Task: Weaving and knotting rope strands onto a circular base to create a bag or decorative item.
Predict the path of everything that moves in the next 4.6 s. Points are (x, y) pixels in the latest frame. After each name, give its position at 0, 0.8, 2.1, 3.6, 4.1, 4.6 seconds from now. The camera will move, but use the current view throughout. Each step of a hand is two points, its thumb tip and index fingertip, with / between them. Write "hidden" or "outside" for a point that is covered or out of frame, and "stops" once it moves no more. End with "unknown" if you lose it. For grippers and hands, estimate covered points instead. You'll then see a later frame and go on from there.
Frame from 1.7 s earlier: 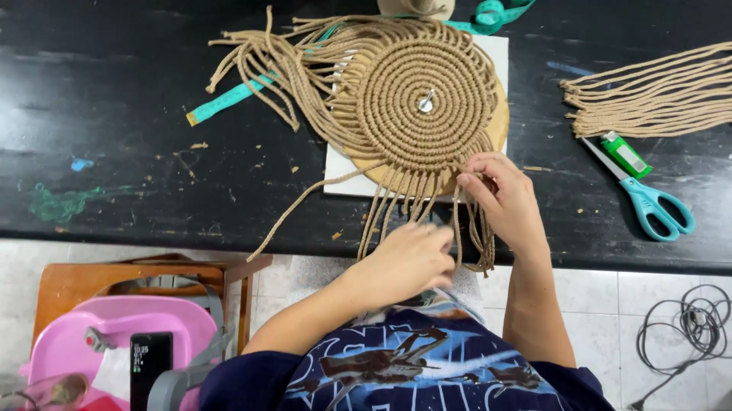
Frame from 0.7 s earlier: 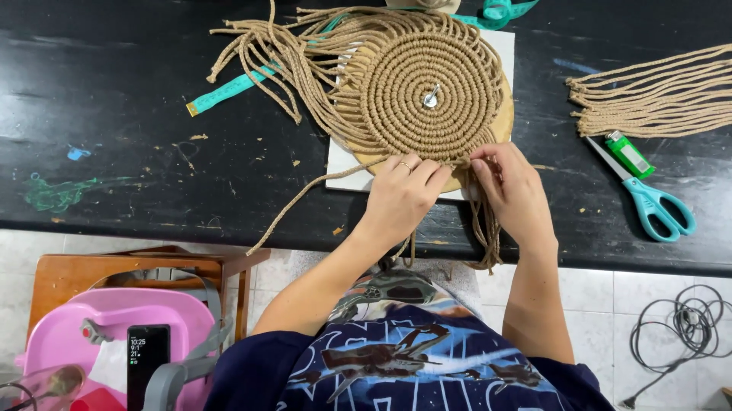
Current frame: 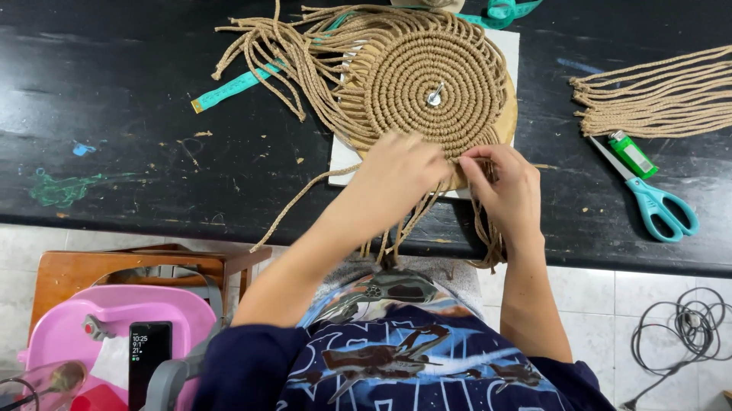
left hand: (442, 176)/(441, 175) (459, 171)/(462, 150) (444, 171)/(443, 167) (465, 198)/(473, 180) (465, 134)/(459, 126) (460, 169)/(456, 158)
right hand: (460, 161)/(467, 157) (472, 167)/(476, 165) (467, 158)/(473, 151) (465, 185)/(472, 176) (480, 156)/(476, 156) (473, 165)/(476, 164)

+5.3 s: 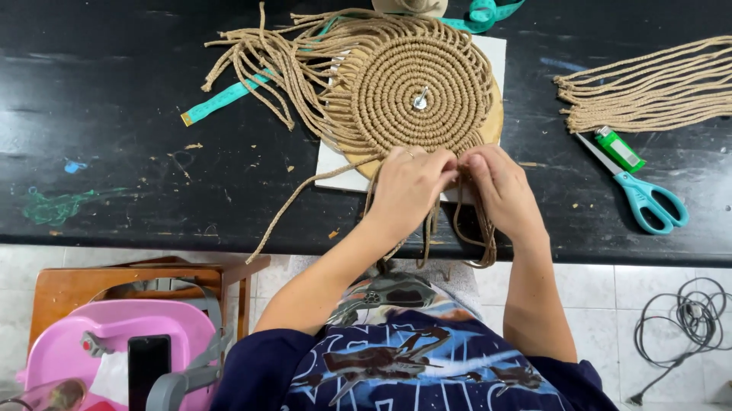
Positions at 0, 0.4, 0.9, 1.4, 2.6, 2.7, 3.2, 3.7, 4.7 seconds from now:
left hand: (455, 175)/(452, 162) (436, 161)/(438, 161) (441, 208)/(430, 206) (454, 146)/(461, 138) (454, 185)/(445, 186) (459, 197)/(441, 203) (441, 166)/(435, 165) (451, 181)/(439, 183) (458, 185)/(443, 172)
right hand: (472, 155)/(461, 164) (461, 165)/(464, 154) (453, 159)/(458, 153) (461, 165)/(472, 145) (458, 163)/(462, 167) (457, 164)/(461, 167) (468, 172)/(475, 141) (456, 156)/(461, 149) (461, 208)/(473, 208)

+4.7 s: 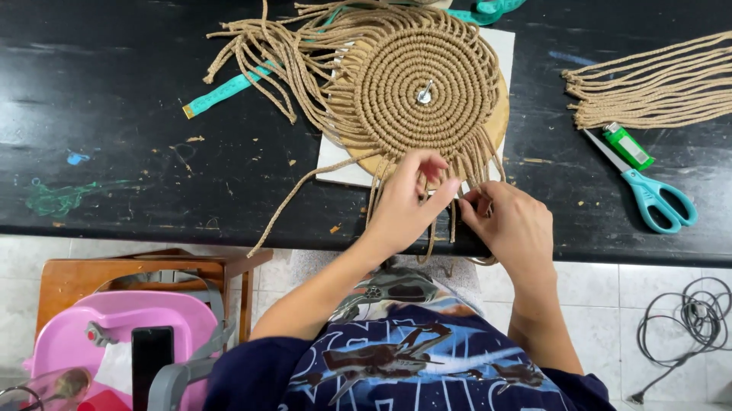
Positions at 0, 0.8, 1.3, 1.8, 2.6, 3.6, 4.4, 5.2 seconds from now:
left hand: (459, 184)/(444, 170) (466, 128)/(469, 124) (464, 153)/(461, 141) (465, 169)/(454, 162) (439, 156)/(441, 158) (447, 150)/(455, 150) (466, 143)/(461, 137) (466, 164)/(458, 151)
right hand: (462, 207)/(474, 207) (469, 157)/(470, 151) (474, 149)/(474, 144) (470, 153)/(471, 157) (469, 163)/(471, 149) (471, 150)/(472, 150) (476, 157)/(483, 139) (471, 157)/(474, 159)

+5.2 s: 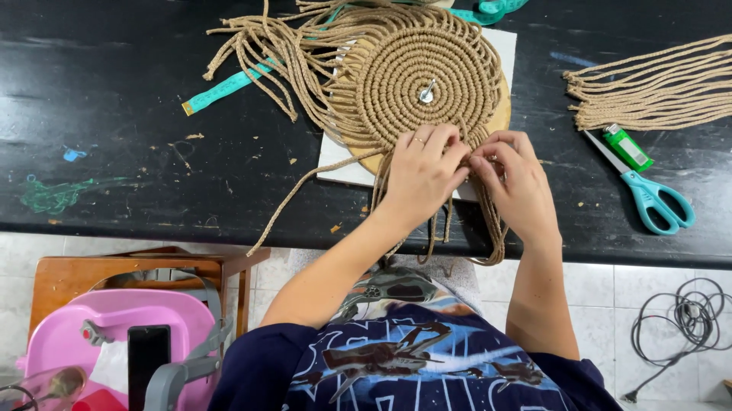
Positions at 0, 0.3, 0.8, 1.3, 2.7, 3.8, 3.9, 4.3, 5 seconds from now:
left hand: (469, 164)/(461, 151) (477, 201)/(458, 204) (453, 158)/(447, 157) (467, 192)/(458, 193) (378, 225)/(357, 178) (338, 190)/(333, 173) (346, 197)/(344, 182) (332, 134)/(319, 113) (370, 93)/(343, 59)
right hand: (475, 157)/(478, 159) (473, 158)/(478, 161) (475, 164)/(476, 146) (467, 148)/(471, 142) (447, 169)/(426, 73) (480, 49)/(497, 41) (462, 55)/(487, 47) (439, 43)/(490, 29) (419, 21)/outside

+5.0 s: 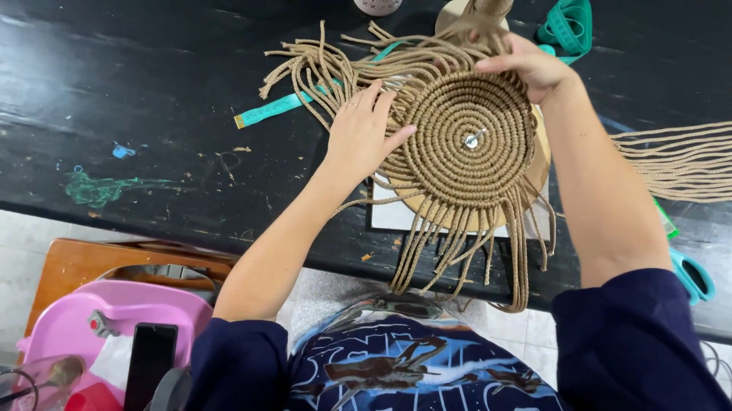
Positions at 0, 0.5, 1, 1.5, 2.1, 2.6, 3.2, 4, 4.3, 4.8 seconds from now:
left hand: (415, 127)/(392, 91) (415, 105)/(408, 81) (384, 43)/(399, 45) (433, 39)/(422, 30) (455, 83)/(427, 103) (465, 78)/(463, 82) (491, 77)/(505, 47) (475, 72)/(487, 20) (458, 79)/(428, 67) (452, 72)/(424, 35)
right hand: (475, 68)/(461, 38) (609, 42)/(640, 15) (609, 79)/(624, 61) (549, 84)/(555, 90) (548, 156)/(535, 164) (549, 146)/(549, 108) (546, 67)/(574, 18) (522, 65)/(557, 1) (525, 60)/(568, 1) (522, 59)/(563, 3)

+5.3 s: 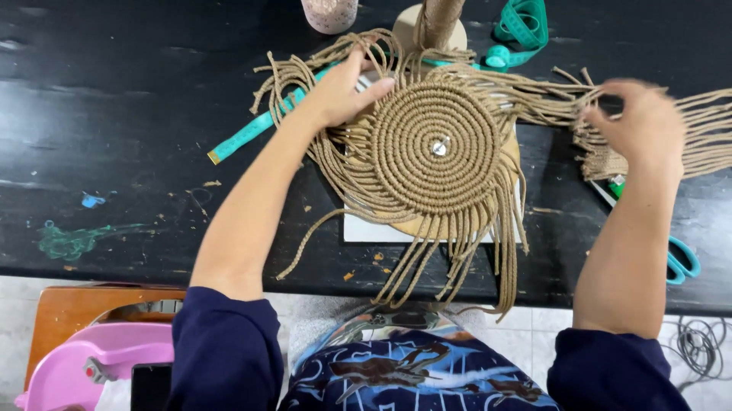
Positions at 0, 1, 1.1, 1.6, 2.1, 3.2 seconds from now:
left hand: (394, 84)/(375, 72) (365, 77)/(358, 35) (372, 88)/(369, 46) (384, 95)/(380, 50) (385, 86)/(379, 59) (407, 211)/(425, 115)
right hand: (581, 106)/(602, 88) (404, 186)/(442, 113) (423, 167)/(441, 112) (440, 211)/(424, 118) (422, 174)/(439, 105) (426, 180)/(434, 113)

